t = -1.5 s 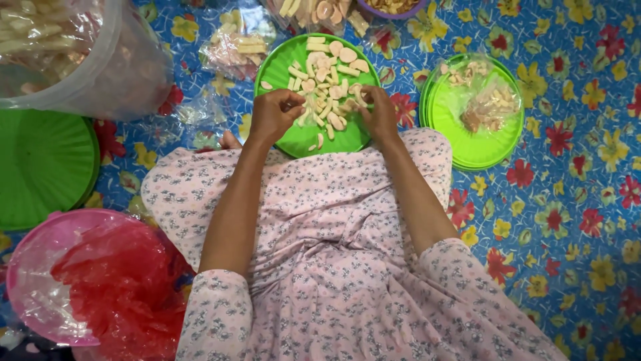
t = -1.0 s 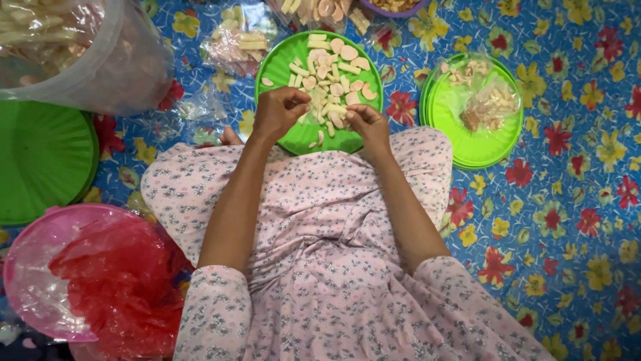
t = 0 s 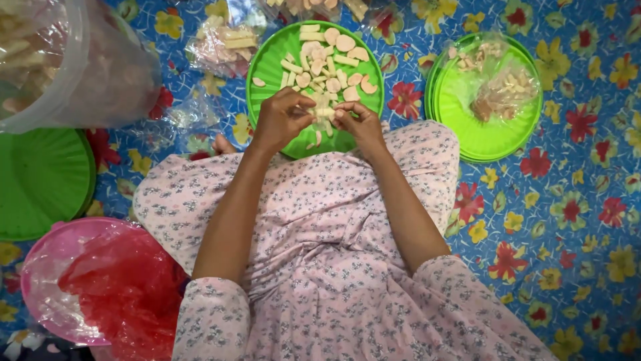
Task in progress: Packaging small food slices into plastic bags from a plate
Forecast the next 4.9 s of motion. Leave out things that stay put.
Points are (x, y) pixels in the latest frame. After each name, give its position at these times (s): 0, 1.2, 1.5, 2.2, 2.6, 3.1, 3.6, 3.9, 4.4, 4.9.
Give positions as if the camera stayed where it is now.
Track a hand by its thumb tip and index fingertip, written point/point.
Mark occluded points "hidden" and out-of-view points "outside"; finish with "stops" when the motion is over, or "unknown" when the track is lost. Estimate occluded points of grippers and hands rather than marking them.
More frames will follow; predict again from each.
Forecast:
small clear plastic bag: (320, 115) (311, 105) (313, 111) (319, 118) (318, 119) (318, 124) (316, 130) (314, 135) (317, 124) (306, 109)
left hand: (313, 117)/(316, 103) (304, 111)/(306, 99) (306, 118)/(309, 103) (312, 128)/(318, 109) (315, 126)/(316, 86) (321, 124)/(320, 113) (318, 121)/(315, 114) (319, 120)/(317, 118) (319, 130)/(317, 112) (301, 108)/(300, 96)
right hand: (337, 112)/(336, 107) (325, 139)/(329, 130) (326, 136)/(327, 126) (330, 121)/(332, 112) (329, 118)/(329, 109) (326, 119)/(327, 111) (320, 131)/(329, 108) (325, 129)/(334, 109) (333, 126)/(342, 107) (322, 125)/(320, 117)

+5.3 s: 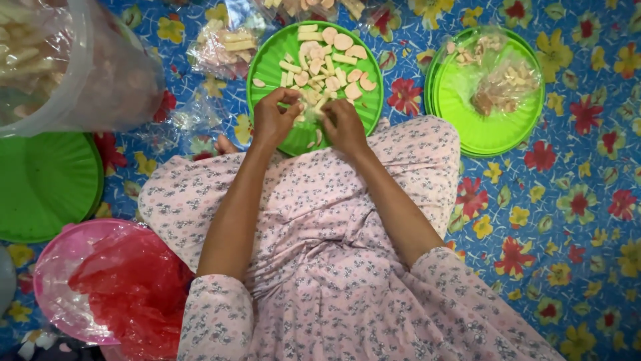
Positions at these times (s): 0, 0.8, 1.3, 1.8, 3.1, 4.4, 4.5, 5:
small clear plastic bag: (307, 107) (306, 126) (307, 133) (304, 136) (310, 126) (304, 142) (306, 141) (305, 132)
left hand: (300, 106)/(299, 93) (307, 121)/(307, 107) (309, 119)/(310, 112) (310, 119)/(311, 115) (315, 109)/(316, 102) (314, 128)/(314, 124) (313, 127)/(311, 126) (303, 116)/(301, 115)
right hand: (321, 121)/(321, 112) (323, 117)/(320, 110) (325, 121)/(321, 115) (324, 123)/(320, 117) (320, 115)/(321, 110) (316, 133)/(315, 129) (316, 133)/(316, 130) (325, 118)/(326, 120)

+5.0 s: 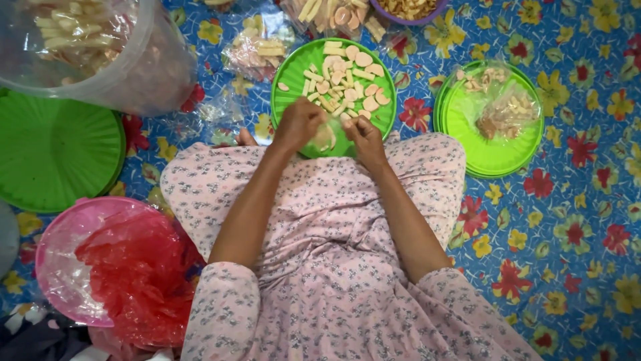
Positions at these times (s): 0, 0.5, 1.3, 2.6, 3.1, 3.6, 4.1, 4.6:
small clear plastic bag: hidden hidden (215, 108) (332, 131) (336, 119) (334, 112) (333, 126) (336, 119)
right hand: (344, 124)/(344, 126) (339, 122)/(338, 120) (337, 123)/(336, 121) (355, 122)/(356, 120) (360, 117)/(361, 117) (351, 117)/(351, 116) (333, 123)/(337, 119) (344, 119)/(349, 118)

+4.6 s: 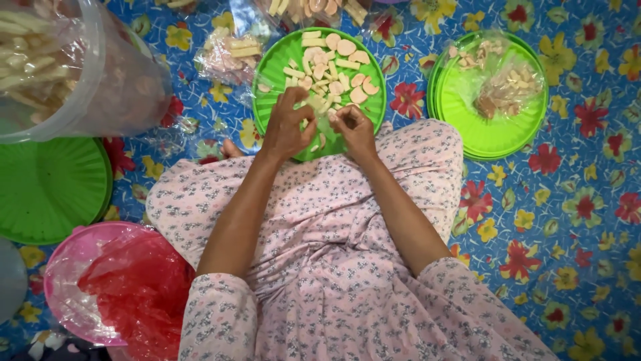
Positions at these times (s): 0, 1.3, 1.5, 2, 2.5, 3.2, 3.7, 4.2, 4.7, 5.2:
small clear plastic bag: (320, 120) (323, 134) (317, 132) (292, 85) (295, 90) (314, 120) (311, 117) (317, 122) (319, 118) (321, 116)
left hand: (315, 122)/(310, 120) (317, 143)/(320, 123) (306, 126)/(307, 115) (275, 88)/(272, 81) (283, 95)/(282, 88) (303, 120)/(304, 112) (299, 119)/(299, 109) (304, 122)/(304, 113) (311, 122)/(314, 109) (311, 122)/(315, 110)
right hand: (329, 118)/(335, 116) (332, 137)/(325, 127) (330, 132)/(326, 123) (320, 116)/(313, 107) (317, 115)/(318, 107) (334, 122)/(331, 112) (336, 122)/(335, 112) (333, 124)/(331, 113) (327, 121)/(327, 112) (328, 117)/(332, 113)

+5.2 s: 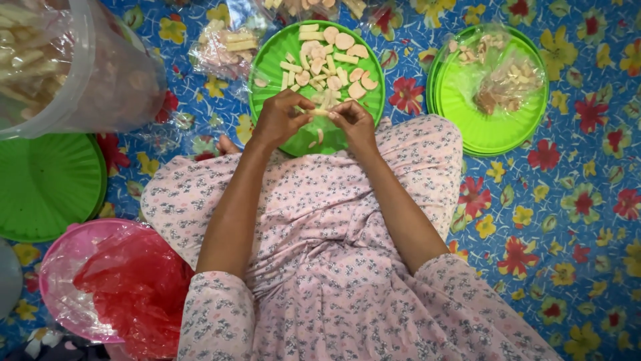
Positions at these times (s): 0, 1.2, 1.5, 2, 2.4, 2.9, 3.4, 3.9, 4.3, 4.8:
small clear plastic bag: (320, 112) (303, 102) (304, 103) (306, 98) (310, 97) (312, 97) (315, 123) (310, 139) (306, 138) (300, 112)
pale yellow food sticks: hidden hidden (320, 115) (311, 116) (325, 96) (326, 96) (321, 112) (316, 128) hidden hidden
left hand: (310, 119)/(314, 107) (290, 107)/(288, 97) (292, 108)/(290, 98) (295, 106)/(294, 97) (298, 104)/(296, 92) (297, 103)/(295, 88) (308, 123)/(304, 102) (304, 125)/(307, 110) (311, 129)/(312, 107) (292, 111)/(297, 92)
right hand: (328, 114)/(332, 110) (323, 121)/(321, 96) (323, 122)/(320, 110) (320, 122)/(320, 118) (335, 106)/(332, 98) (338, 103)/(335, 96) (332, 116)/(329, 108) (322, 129)/(322, 120) (319, 130)/(321, 124) (324, 115)/(326, 106)

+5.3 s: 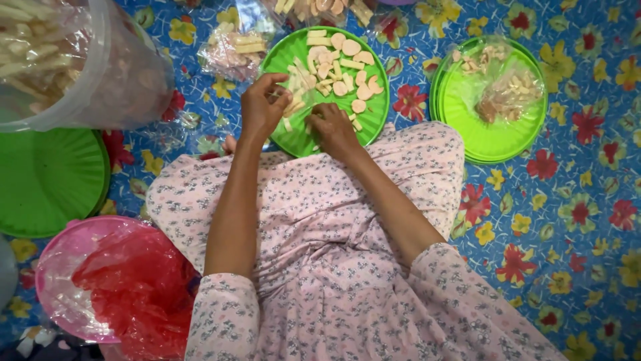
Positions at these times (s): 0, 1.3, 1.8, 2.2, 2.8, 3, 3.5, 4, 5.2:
small clear plastic bag: (296, 95) (309, 137) (310, 137) (309, 141) (306, 139) (308, 140) (312, 139) (311, 136) (179, 54)
left hand: (288, 96)/(287, 75) (310, 136)/(314, 119) (315, 124)/(317, 119) (316, 126)/(317, 121) (314, 118)/(316, 114) (317, 126)/(318, 115) (319, 140)/(316, 128) (317, 131)/(317, 122) (143, 28)/(144, 53)
right hand: (311, 128)/(306, 123) (330, 127)/(329, 121) (326, 127)/(327, 119) (322, 128)/(323, 120) (315, 134)/(322, 112) (319, 134)/(326, 111) (322, 136)/(333, 109) (320, 133)/(325, 124) (329, 116)/(327, 116)

